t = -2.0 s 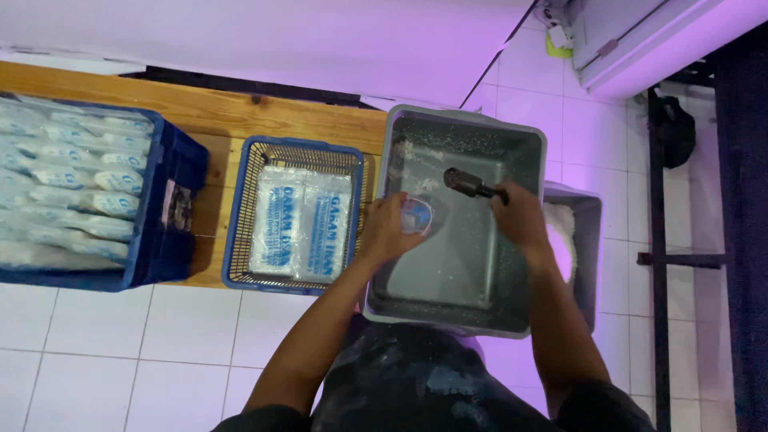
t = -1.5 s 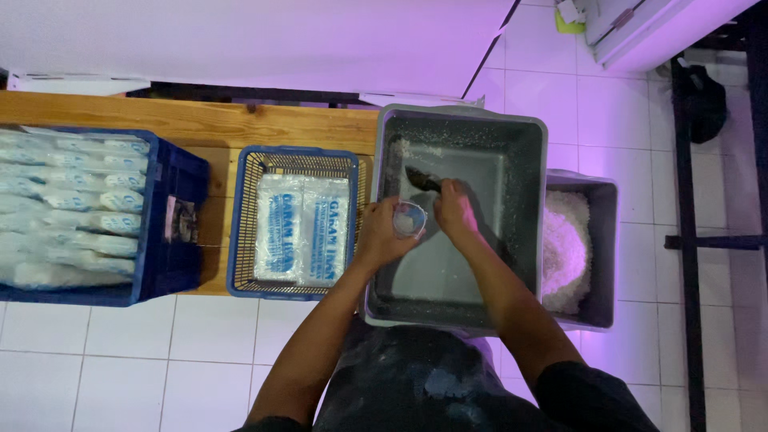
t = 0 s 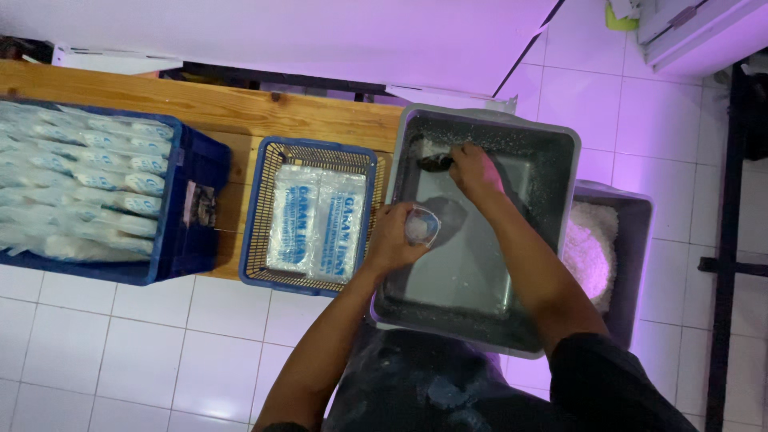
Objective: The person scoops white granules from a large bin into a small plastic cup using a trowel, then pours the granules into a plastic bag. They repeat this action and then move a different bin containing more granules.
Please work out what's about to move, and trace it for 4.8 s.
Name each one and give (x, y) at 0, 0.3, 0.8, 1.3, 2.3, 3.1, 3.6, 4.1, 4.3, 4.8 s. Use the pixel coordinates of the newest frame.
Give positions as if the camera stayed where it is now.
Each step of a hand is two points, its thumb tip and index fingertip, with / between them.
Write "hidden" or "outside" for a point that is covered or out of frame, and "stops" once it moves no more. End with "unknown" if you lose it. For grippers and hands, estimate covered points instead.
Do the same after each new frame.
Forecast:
small dark metal scoop: (440, 162) (457, 226) (452, 165) (463, 178) (503, 170) (437, 159) (427, 159) (426, 157) (428, 155) (431, 149)
right hand: (453, 168)/(452, 157) (473, 230)/(471, 222) (465, 168)/(467, 159) (477, 179)/(477, 169) (515, 177)/(519, 175) (446, 172)/(448, 172) (431, 173)/(434, 170) (435, 165)/(434, 164) (441, 162)/(439, 159) (447, 160)/(441, 158)

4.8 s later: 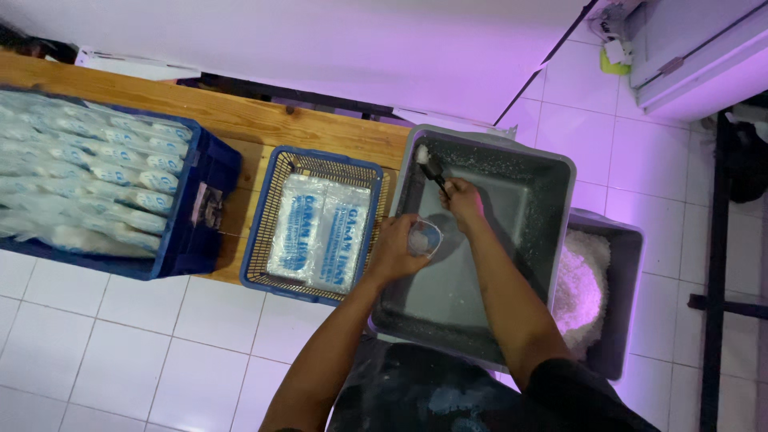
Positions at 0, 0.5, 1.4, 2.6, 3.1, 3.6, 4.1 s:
small dark metal scoop: (433, 172) (438, 182) (453, 227) (493, 196) (448, 179) (433, 185) (424, 191)
right hand: (448, 182)/(443, 180) (457, 190)/(450, 188) (478, 212)/(474, 216) (508, 212)/(507, 204) (460, 191)/(460, 181) (450, 194)/(445, 188) (430, 204)/(430, 198)

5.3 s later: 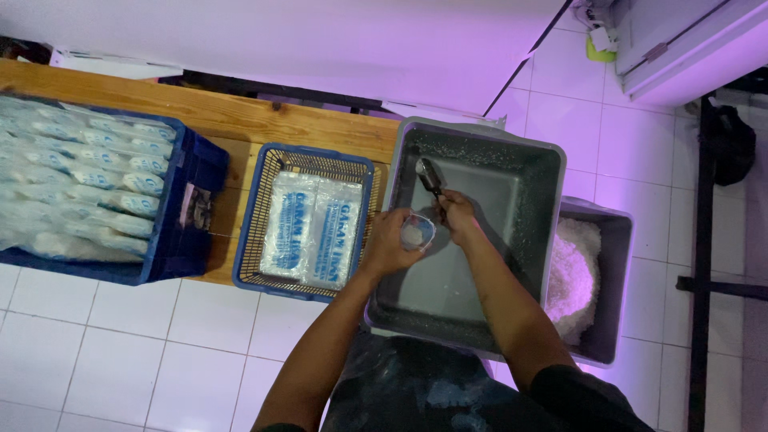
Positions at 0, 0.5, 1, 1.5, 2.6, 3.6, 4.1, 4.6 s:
small dark metal scoop: (431, 181) (418, 175) (422, 173) (462, 216) (468, 214) (462, 237) (478, 226) (495, 250)
clear plastic bag with blue print: (416, 233) (417, 234) (418, 232) (418, 233) (417, 236) (417, 236) (419, 237) (423, 250)
right hand: (439, 195)/(437, 192) (424, 191)/(423, 186) (432, 191)/(427, 186) (488, 214)/(486, 207) (488, 220)/(491, 210) (483, 237)/(487, 229) (499, 241)/(505, 229) (517, 259)/(538, 248)

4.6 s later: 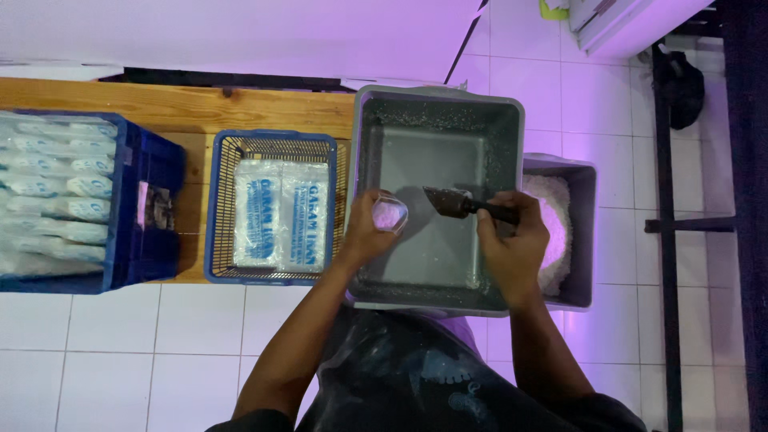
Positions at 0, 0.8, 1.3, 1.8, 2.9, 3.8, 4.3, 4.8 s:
small dark metal scoop: (460, 205) (463, 180) (335, 204) (315, 232) (307, 231) (315, 229) stops
clear plastic bag with blue print: (389, 215) (378, 217) (280, 218) (251, 224) (247, 239) (201, 237) stops
left hand: (402, 222)/(387, 196) (395, 238)/(366, 196) (257, 237)/(235, 202) (236, 235)/(218, 209) (213, 261)/(204, 221) (430, 247)/(420, 213) (466, 237)/(471, 217) (446, 230)/(491, 215)
right hand: (484, 212)/(502, 199) (505, 187)/(521, 193) (345, 224)/(345, 223) (297, 254)/(306, 239) (290, 285)/(287, 274) (433, 264)/(427, 227) (478, 220)/(479, 188) (470, 252)/(476, 208)

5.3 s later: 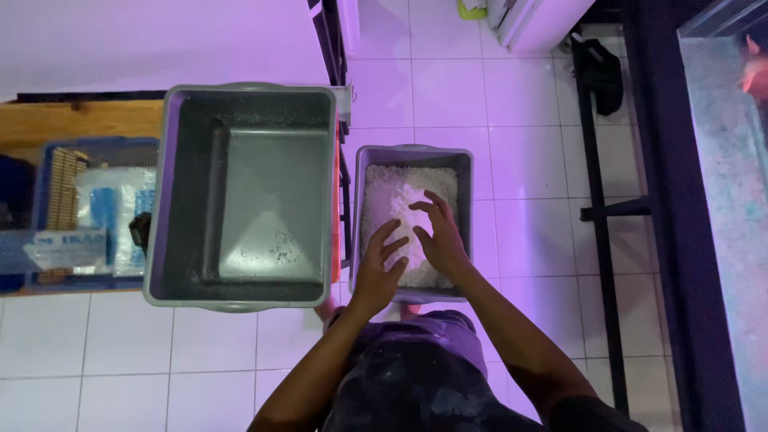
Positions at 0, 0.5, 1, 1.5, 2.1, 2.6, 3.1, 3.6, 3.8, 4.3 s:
gray bin full of white granules: (412, 224) (412, 224) (411, 228) (415, 229) (458, 259) (472, 240) (354, 230) (208, 217) (213, 203) (228, 203)
left hand: (402, 258)/(391, 223) (382, 241)/(372, 234) (358, 217)/(349, 221) (358, 217)/(358, 234) (382, 241)/(380, 263) (375, 218)/(356, 220) (240, 212)/(237, 221) (103, 196)/(103, 202) (117, 189)/(116, 193) (151, 192)/(153, 200)
right hand: (413, 225)/(411, 212) (458, 241)/(468, 226) (464, 228)/(466, 236) (464, 236)/(467, 237) (525, 265)/(528, 265) (566, 241)/(564, 237) (477, 226)/(478, 224) (320, 212)/(324, 210) (313, 198)/(319, 196) (294, 202)/(298, 197)

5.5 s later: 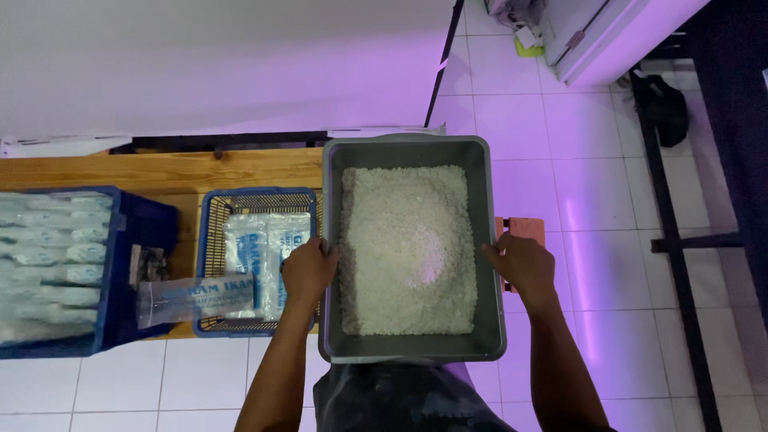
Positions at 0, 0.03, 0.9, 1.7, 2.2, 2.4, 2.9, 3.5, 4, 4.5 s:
small dark metal scoop: (293, 273) (293, 273) (293, 273) (293, 273) (293, 273) (293, 273) (303, 274) (343, 267) (488, 284) (461, 278)
clear plastic bag with blue print: (197, 299) (197, 299) (197, 299) (208, 290) (236, 291) (251, 284) (257, 288) (254, 302) (333, 298) (350, 274)
left hand: (332, 249)/(322, 251) (333, 251)/(318, 250) (240, 334)/(255, 269) (164, 311)/(161, 290) (182, 320)/(151, 273) (220, 317)/(202, 260) (235, 308)/(226, 274) (243, 315)/(230, 286) (362, 308)/(333, 286) (373, 283)/(349, 261)
right hand: (488, 252)/(499, 255) (488, 248)/(499, 249) (239, 319)/(240, 290) (184, 312)/(166, 284) (201, 302)/(198, 297) (212, 305)/(208, 298) (313, 296)/(316, 301) (353, 294)/(367, 283) (512, 305)/(517, 291) (473, 293)/(480, 283)

